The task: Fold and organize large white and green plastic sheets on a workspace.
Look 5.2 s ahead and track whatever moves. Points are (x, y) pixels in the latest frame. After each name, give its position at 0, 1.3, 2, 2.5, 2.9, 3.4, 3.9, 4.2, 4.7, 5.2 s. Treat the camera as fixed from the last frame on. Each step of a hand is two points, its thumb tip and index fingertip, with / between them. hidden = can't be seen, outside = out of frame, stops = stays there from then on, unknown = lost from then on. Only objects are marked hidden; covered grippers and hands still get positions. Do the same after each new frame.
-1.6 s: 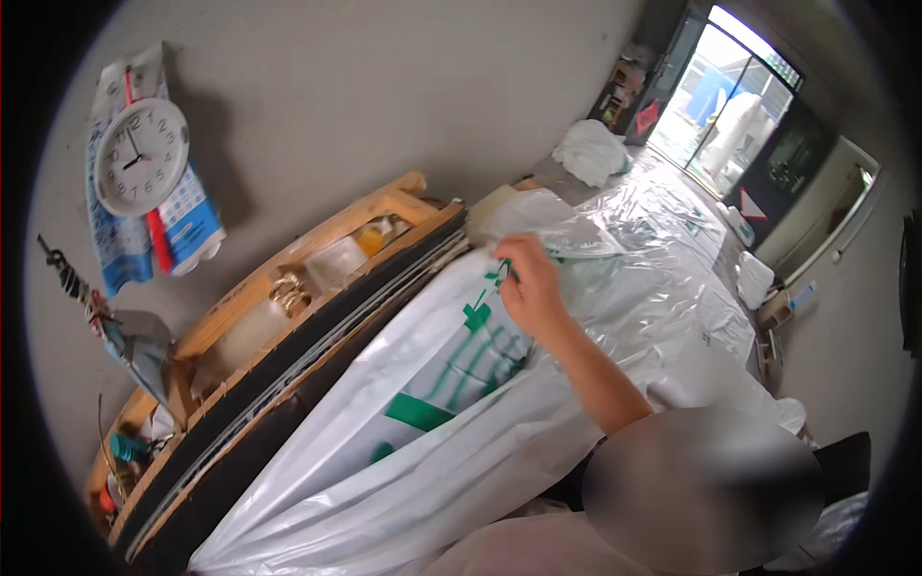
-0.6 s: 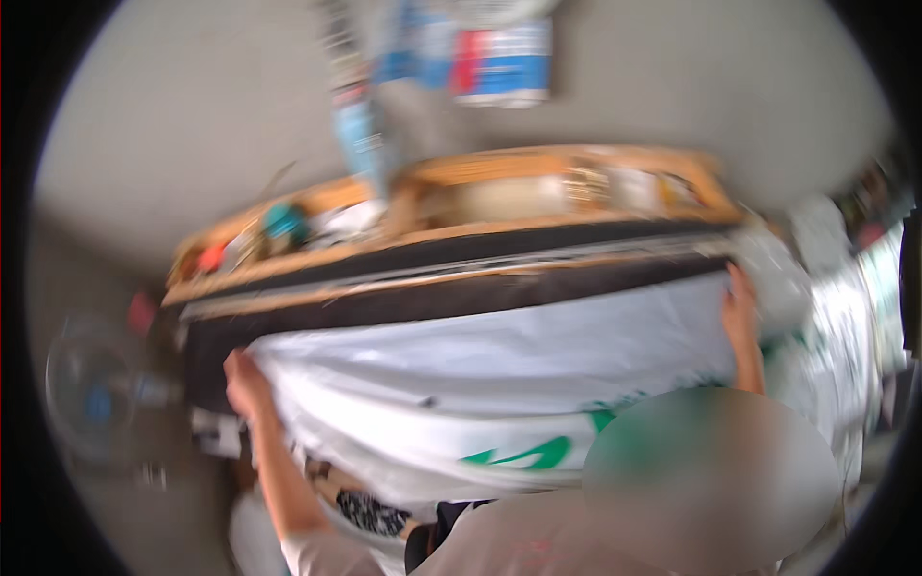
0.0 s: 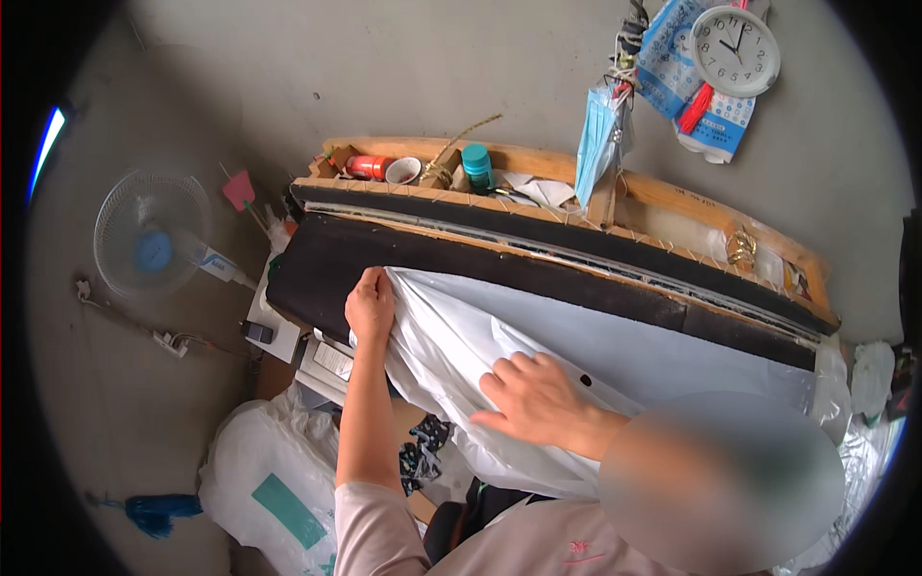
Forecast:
white plastic sheet with green print: (555, 382) (717, 389) (693, 430) (702, 435) (618, 376) (637, 368) (696, 419) (683, 453) (661, 435) (719, 435)
left hand: (384, 273)/(383, 271) (353, 269)/(347, 267) (350, 271)/(344, 270) (298, 348)/(296, 340) (409, 240)/(402, 239) (421, 230)/(409, 224) (499, 329)/(471, 317) (374, 349)/(373, 329) (395, 284)/(390, 284) (367, 285)/(361, 285)
right hand: (499, 395)/(516, 394) (795, 414)/(817, 384) (762, 413)/(782, 393) (764, 373)/(768, 370) (806, 344)/(806, 344) (826, 329)/(819, 333) (791, 358)/(804, 341) (673, 406)/(685, 380) (679, 417)/(696, 394) (788, 372)/(798, 365)

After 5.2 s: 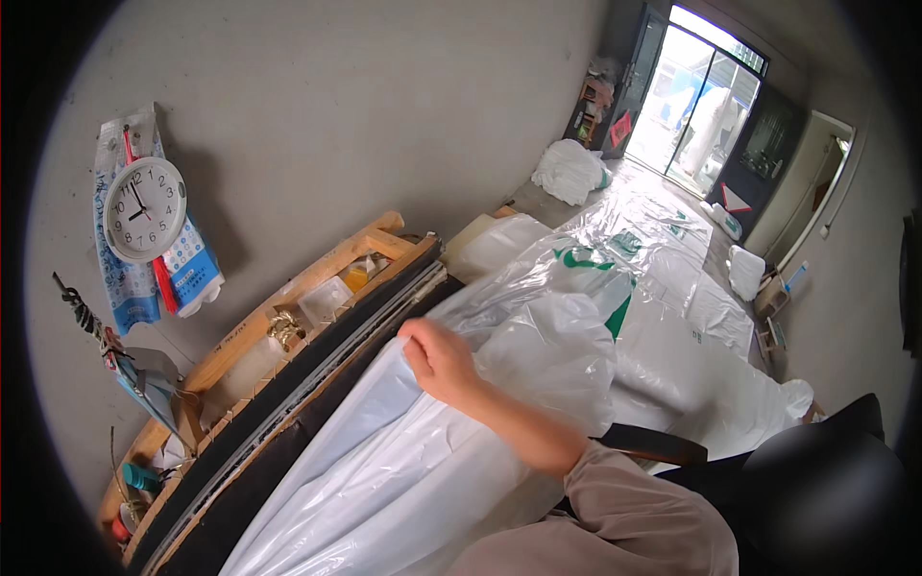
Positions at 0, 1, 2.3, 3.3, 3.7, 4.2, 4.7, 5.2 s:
white plastic sheet with green print: (439, 439) (338, 554) (421, 473) (397, 486) (342, 510) (317, 496) (401, 475) (466, 471)
right hand: (406, 352)/(405, 336) (310, 566)/(291, 556) (491, 390)/(493, 368) (425, 306)/(420, 299) (448, 263)/(451, 259) (441, 236)/(448, 251) (432, 308)/(441, 296) (424, 513)/(403, 489)

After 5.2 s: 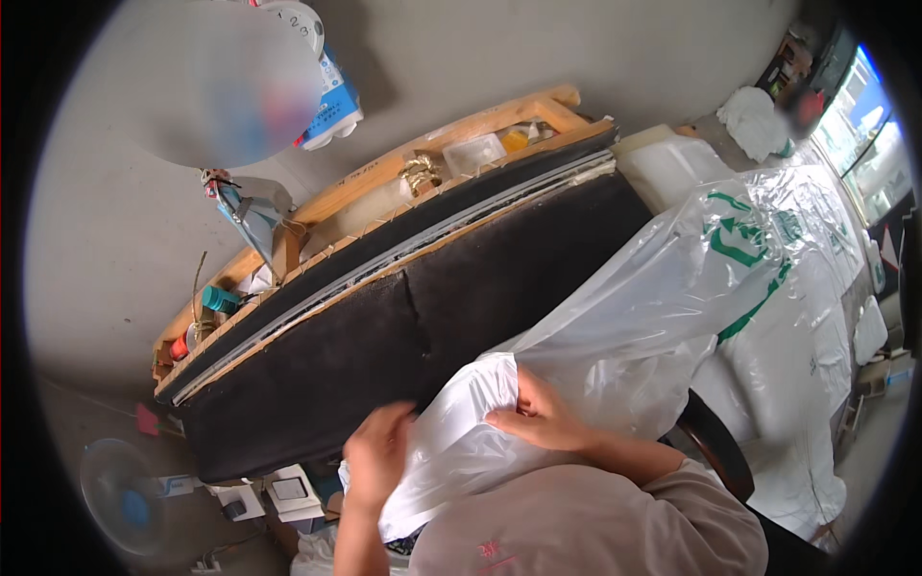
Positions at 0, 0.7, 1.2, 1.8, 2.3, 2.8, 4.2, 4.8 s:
white plastic sheet with green print: (555, 389) (512, 382) (424, 405) (451, 402) (510, 358) (502, 348) (423, 391) (398, 364)
left hand: (411, 428)/(407, 414) (215, 426)/(221, 421) (232, 411)/(239, 412) (230, 411)/(226, 413) (221, 431)/(217, 431) (218, 443)/(215, 442) (215, 491)/(212, 484) (224, 371)/(219, 375)
right hand: (491, 415)/(484, 382) (610, 324)/(613, 303) (391, 434)/(369, 404) (550, 463)/(517, 441) (742, 177)/(766, 146) (744, 306)/(749, 297) (634, 172)/(637, 164) (629, 137)/(629, 140)

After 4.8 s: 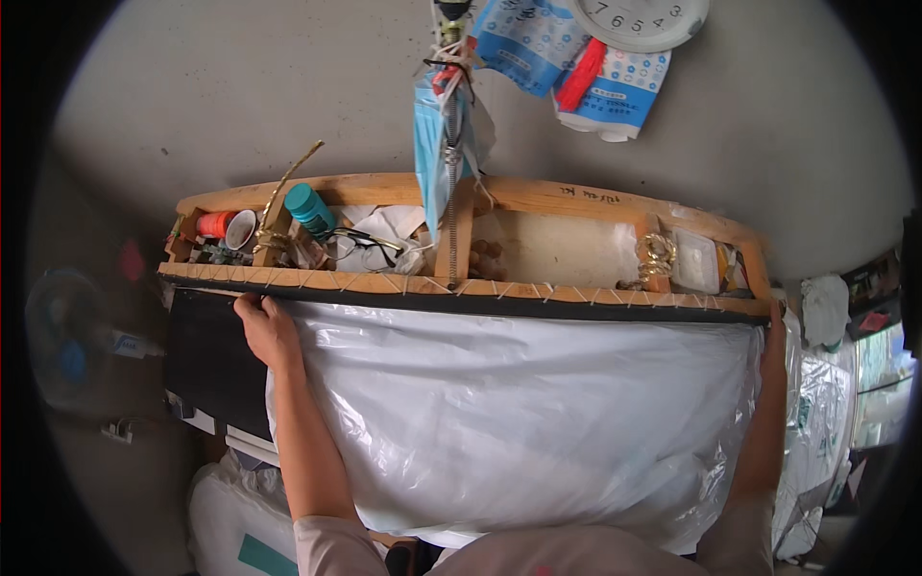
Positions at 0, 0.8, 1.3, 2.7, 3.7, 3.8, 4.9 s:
white plastic sheet with green print: (519, 418) (570, 465) (631, 478) (573, 444) (581, 466) (559, 476) (570, 530)
left hand: (264, 299)/(253, 298) (242, 424)/(236, 434) (573, 451)/(574, 448) (418, 363)/(416, 358) (353, 497)/(350, 491) (377, 532)/(366, 522) (189, 470)/(211, 424)
right hand: (775, 303)/(766, 297) (666, 388)/(678, 360) (708, 385)/(716, 365) (719, 336)/(723, 329) (609, 436)/(616, 404) (604, 468)/(607, 443) (695, 474)/(698, 458)

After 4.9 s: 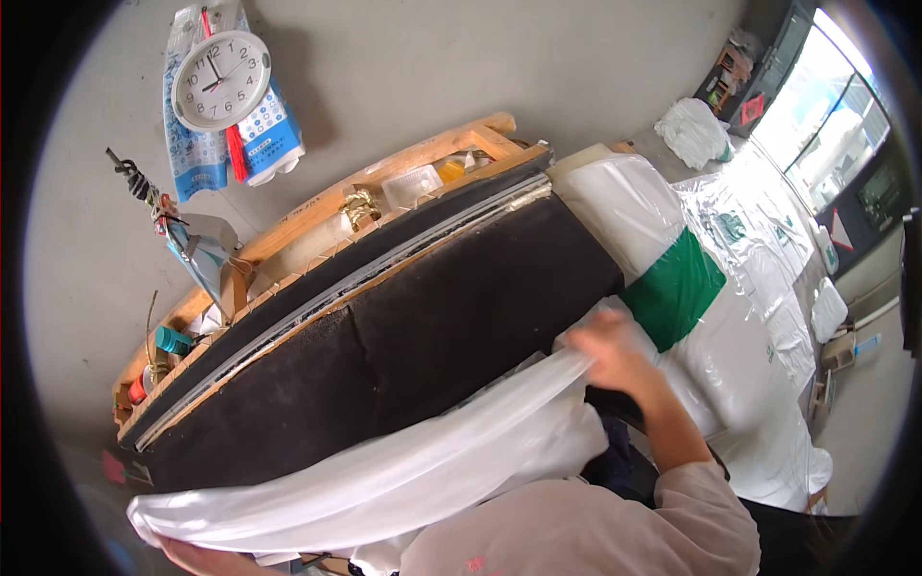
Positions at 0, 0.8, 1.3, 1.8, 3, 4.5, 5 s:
white plastic sheet with green print: (425, 468) (454, 452) (716, 437) (454, 409) (473, 305) (478, 308) (471, 331)
white plastic sheet with green block and lettering: (684, 288) (684, 288) (684, 288) (684, 288) (691, 273) (733, 288) (730, 289)
left hand: (167, 517)/(174, 488) (470, 474)/(458, 421) (503, 477)/(517, 463) (214, 452)/(210, 446) (330, 403)/(297, 376) (326, 401)/(289, 375) (556, 263)/(566, 276)
right hand: (584, 355)/(573, 339) (639, 339)/(632, 324) (848, 341)/(852, 334) (564, 235)/(568, 217) (623, 248)/(639, 239) (815, 301)/(818, 294) (547, 297)/(549, 284)

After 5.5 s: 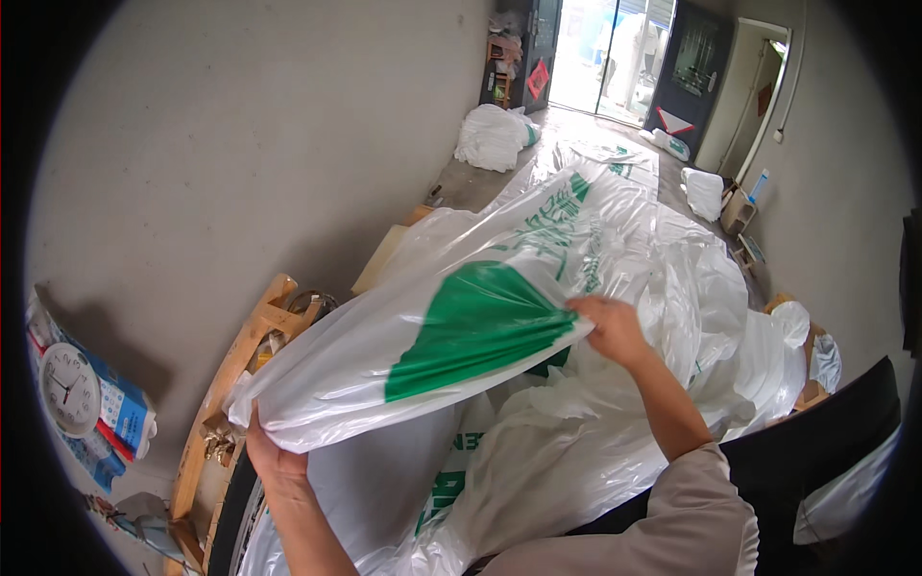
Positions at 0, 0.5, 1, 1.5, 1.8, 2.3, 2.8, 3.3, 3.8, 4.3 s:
white plastic sheet with green block and lettering: (475, 317) (379, 428) (428, 520) (502, 497) (498, 486) (481, 500) outside outside outside outside
left hand: (264, 396)/(279, 377) (221, 525)/(210, 513) unknown
right hand: (601, 312)/(590, 290) (439, 429)/(427, 414) outside outside outside outside (528, 468)/(483, 457) (361, 449)/(343, 436) (393, 527)/(372, 504) (375, 386)/(356, 360)

